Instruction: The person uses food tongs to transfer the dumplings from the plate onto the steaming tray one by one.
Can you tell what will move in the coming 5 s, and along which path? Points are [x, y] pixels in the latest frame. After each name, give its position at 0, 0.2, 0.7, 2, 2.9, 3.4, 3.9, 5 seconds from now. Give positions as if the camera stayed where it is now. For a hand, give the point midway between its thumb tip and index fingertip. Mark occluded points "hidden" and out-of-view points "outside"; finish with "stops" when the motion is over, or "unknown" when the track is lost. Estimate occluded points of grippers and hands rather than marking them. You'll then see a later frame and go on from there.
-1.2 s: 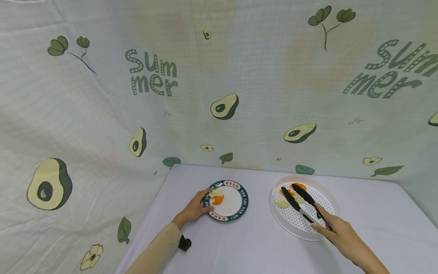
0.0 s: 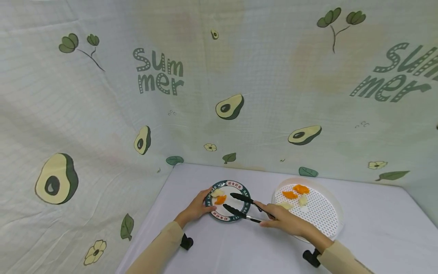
black and steel food tongs: [257, 213] [253, 212] [250, 210] [250, 208] [251, 209] [255, 209] [264, 207] [313, 214]
orange dumpling: [220, 200] [220, 200] [220, 200] [220, 200] [220, 202] [226, 200] [233, 195] [278, 194]
right hand: [258, 215] [254, 214] [250, 211] [251, 210] [250, 211] [256, 211] [266, 210] [321, 218]

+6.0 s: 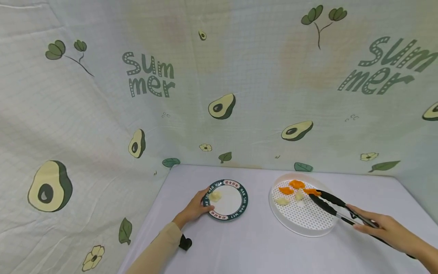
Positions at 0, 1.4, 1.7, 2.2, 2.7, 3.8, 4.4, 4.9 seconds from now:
black and steel food tongs: [347, 214] hidden [340, 211] [333, 205] [306, 203] [246, 200] [241, 202] [241, 201]

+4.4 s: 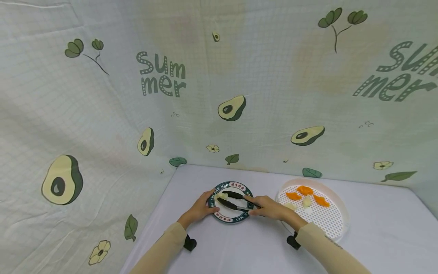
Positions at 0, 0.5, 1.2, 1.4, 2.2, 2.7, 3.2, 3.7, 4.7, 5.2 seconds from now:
black and steel food tongs: [247, 205] [247, 204] [256, 206] [259, 207] [286, 208] [307, 216] [327, 226] [342, 233] [348, 234] [346, 229]
pale yellow dumpling: [220, 196] [221, 195] [227, 196] [230, 196] [253, 195] [271, 199] [289, 207] [302, 213] [309, 218] [309, 218]
right hand: [247, 207] [248, 206] [257, 208] [260, 208] [289, 211] [311, 218] [333, 230] [348, 237] [354, 237] [354, 232]

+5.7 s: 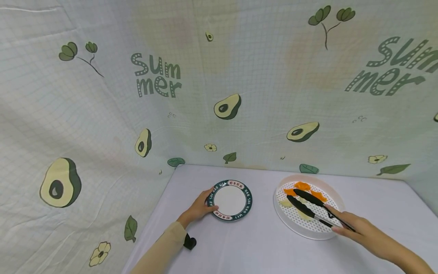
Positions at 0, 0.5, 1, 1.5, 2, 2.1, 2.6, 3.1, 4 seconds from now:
black and steel food tongs: [324, 214] [309, 214] [288, 214] [268, 213] [253, 212] [252, 212] [249, 213] stops
right hand: [335, 220] [315, 218] [293, 216] [270, 214] [255, 211] [254, 211] [250, 213] [249, 215] [249, 218]

